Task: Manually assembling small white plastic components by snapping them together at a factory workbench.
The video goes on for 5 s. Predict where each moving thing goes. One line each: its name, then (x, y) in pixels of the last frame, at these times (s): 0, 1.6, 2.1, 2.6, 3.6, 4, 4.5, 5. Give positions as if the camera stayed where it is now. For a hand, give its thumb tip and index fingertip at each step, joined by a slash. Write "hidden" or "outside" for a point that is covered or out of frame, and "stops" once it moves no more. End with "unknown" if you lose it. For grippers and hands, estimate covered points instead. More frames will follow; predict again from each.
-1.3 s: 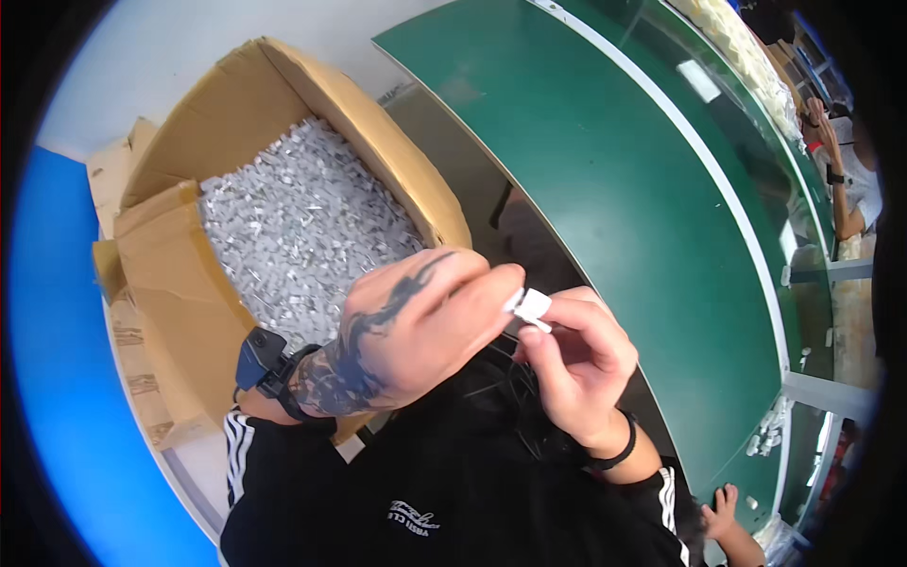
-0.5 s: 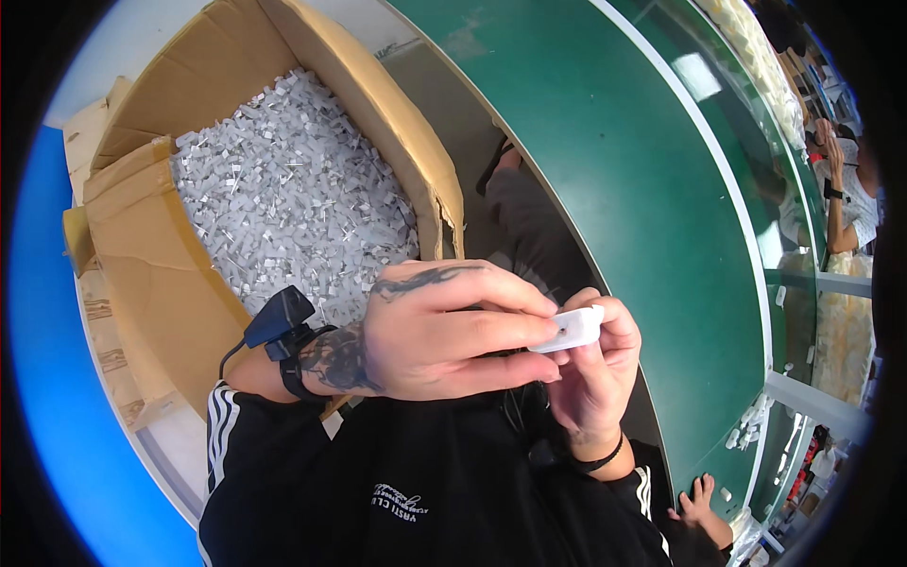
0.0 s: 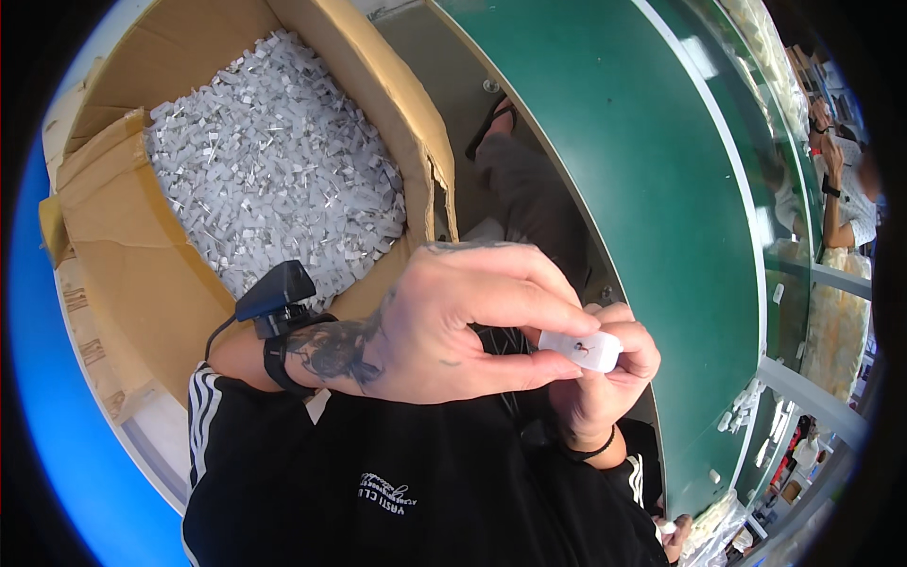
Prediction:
white plastic wired component: hidden hidden hidden (410, 178) (638, 317) (634, 345) (632, 361) (626, 357)
left hand: (554, 363)/(586, 322) (225, 163)/(219, 161) (210, 147)/(205, 145) (359, 140)/(369, 132) (605, 352)/(638, 280) (598, 359)/(632, 315) (586, 371)/(620, 336) (589, 370)/(632, 334)
right hand: (575, 351)/(584, 336) (810, 260)/(804, 250) (814, 390)/(829, 340) (442, 298)/(504, 167) (637, 327)/(646, 301) (618, 347)/(624, 332) (610, 357)/(610, 342) (628, 363)/(630, 338)

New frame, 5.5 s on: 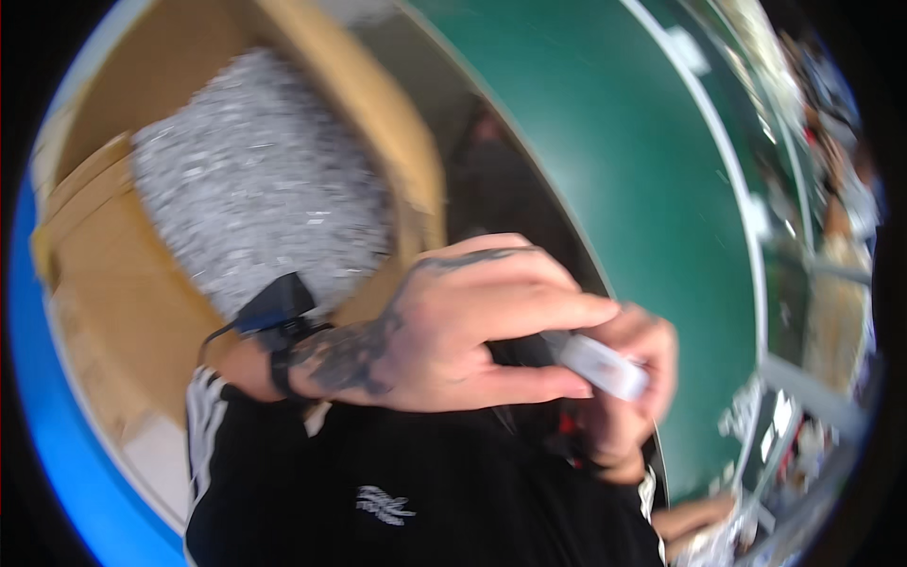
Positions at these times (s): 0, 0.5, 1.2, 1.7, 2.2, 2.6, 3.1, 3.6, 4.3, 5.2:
white plastic wired component: (602, 367) (779, 252) (792, 319) (792, 319) (792, 319) (792, 319) (792, 319) (792, 319) (792, 319) hidden
white plastic wired component: hidden hidden (195, 89) (612, 379) (605, 391) (611, 406) (609, 408) (614, 415) (620, 423) (785, 258)
left hand: (570, 374)/(598, 306) (212, 153)/(205, 143) (197, 97)/(203, 82) (596, 386)/(621, 347) (570, 423)/(608, 375) (591, 415)/(595, 398) (605, 427)/(638, 399) (606, 430)/(632, 415) (589, 438)/(619, 413) (185, 146)/(186, 136)
right hand: (609, 365)/(620, 349) (793, 272)/(786, 265) (789, 347)/(794, 335) (601, 393)/(656, 363) (608, 395)/(627, 390) (606, 415)/(602, 385) (608, 413)/(602, 386) (596, 420)/(605, 408) (607, 432)/(615, 410) (790, 275)/(789, 269)

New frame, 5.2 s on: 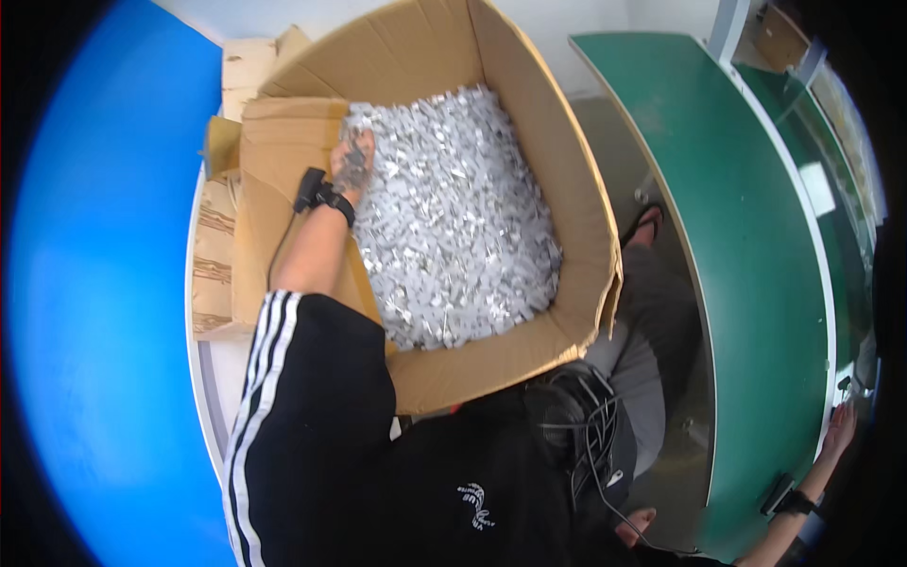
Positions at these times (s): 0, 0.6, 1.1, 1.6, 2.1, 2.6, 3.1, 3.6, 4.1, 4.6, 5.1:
white plastic wired component: hidden hidden (482, 254) (613, 314) (671, 366) (671, 398) (680, 425) (693, 435) (702, 427) (697, 437) (698, 441)
left hand: (355, 143)/(359, 135) (441, 281)/(441, 271) (470, 239)/(476, 235) (595, 295)/(614, 277) (651, 393)/(683, 336) (649, 428)/(688, 383) (662, 439)/(702, 407) (662, 427)/(686, 412) (647, 421)/(684, 405) (674, 456)/(709, 415) (680, 459)/(716, 446)
right hand: (846, 402)/(846, 397) (733, 466)/(747, 440) (597, 389)/(620, 336) (633, 331)/(639, 319) (678, 388)/(697, 377) (667, 418)/(693, 402) (671, 424)/(681, 419) (681, 442)/(698, 436) (682, 436)/(702, 428) (690, 450)/(697, 438) (697, 462)/(701, 448)

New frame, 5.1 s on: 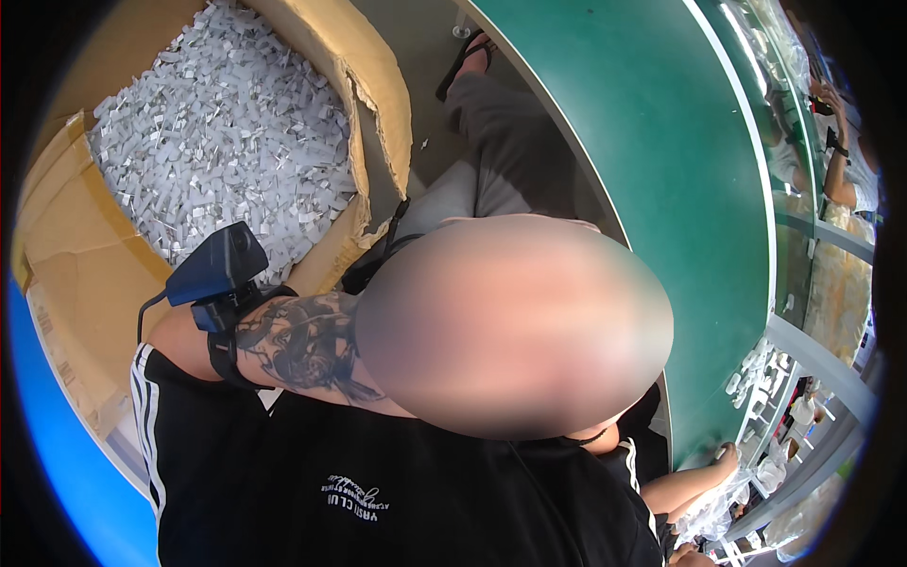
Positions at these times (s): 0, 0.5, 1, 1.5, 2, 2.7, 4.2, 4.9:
white plastic wired component: hidden hidden hidden hidden hidden (340, 173) (574, 263) (563, 286)
left hand: (576, 360)/(635, 337) (563, 360)/(621, 325) (560, 361)/(604, 336) unknown
right hand: (608, 360)/(612, 328) (601, 363)/(605, 327) (599, 341)/(606, 321) (804, 196)/(798, 194) (798, 325)/(798, 299) (479, 287)/(540, 175) (585, 288)/(613, 262) (574, 308)/(607, 283)

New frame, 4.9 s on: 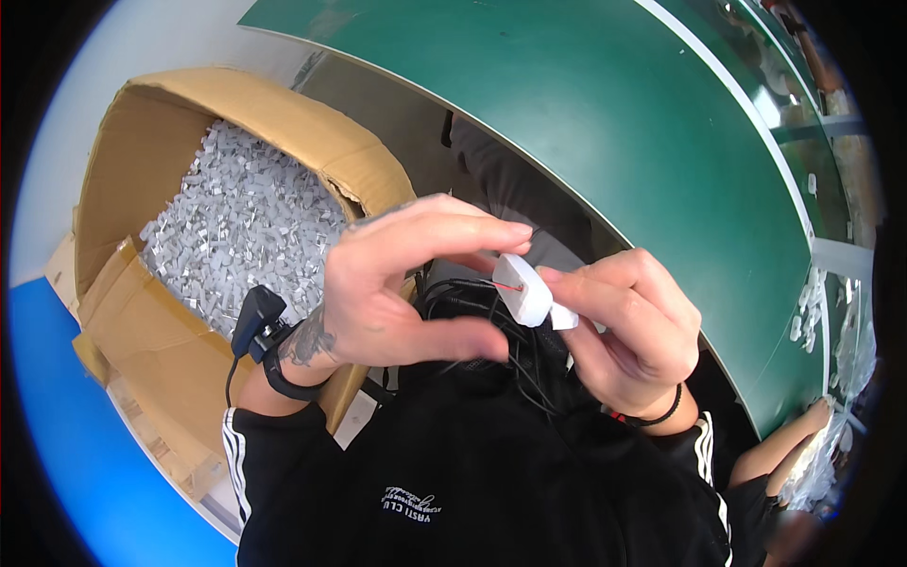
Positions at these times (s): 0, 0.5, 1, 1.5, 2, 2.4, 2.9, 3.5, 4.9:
white plastic wired component: (524, 291) (519, 320) (602, 346) hidden hidden hidden hidden hidden hidden
white plastic wired component: hidden hidden hidden hidden hidden hidden (292, 250) (448, 252) (553, 338)
left hand: (504, 315)/(517, 229) (506, 340)/(516, 286) (562, 372)/(588, 319) (525, 350)/(528, 287) (305, 278)/(306, 261) (321, 287)/(316, 277) (279, 259)/(273, 252) (439, 320)/(418, 228) (520, 350)/(535, 321)
right hand: (554, 305)/(555, 276) (555, 329)/(556, 309) (596, 347)/(610, 317) (600, 310)/(597, 285) (794, 114)/(790, 108) (837, 201)/(834, 168) (434, 331)/(417, 301) (462, 253)/(469, 226) (549, 337)/(553, 318)

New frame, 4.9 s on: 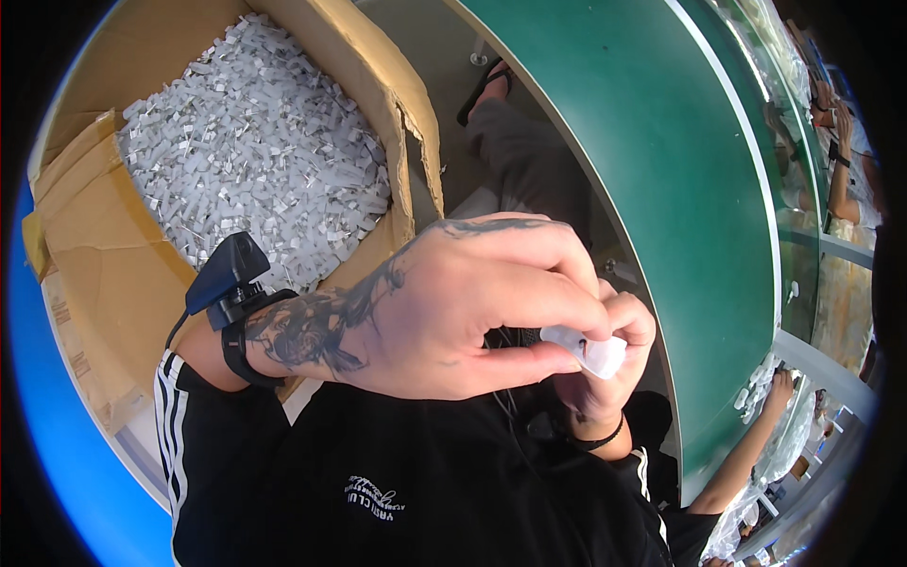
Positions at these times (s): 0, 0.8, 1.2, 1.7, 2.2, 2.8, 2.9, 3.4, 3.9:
white plastic wired component: (588, 350) (769, 164) hidden hidden hidden hidden hidden hidden hidden
white plastic wired component: hidden hidden hidden (344, 208) (477, 251) (550, 296) (553, 300) (532, 304) (533, 319)
left hand: (559, 354)/(595, 332) (230, 171)/(232, 153) (289, 213)/(285, 197) (315, 221)/(349, 192) (456, 335)/(516, 193) (530, 315)/(543, 263) (525, 326)/(549, 269) (509, 321)/(542, 268) (508, 336)/(541, 289)
right hand: (574, 347)/(580, 329) (785, 180)/(775, 168) (805, 211)/(798, 197) (383, 259)/(396, 184) (489, 252)/(499, 200) (554, 293)/(554, 263) (556, 297)/(556, 268) (546, 311)/(565, 297) (551, 339)/(571, 325)

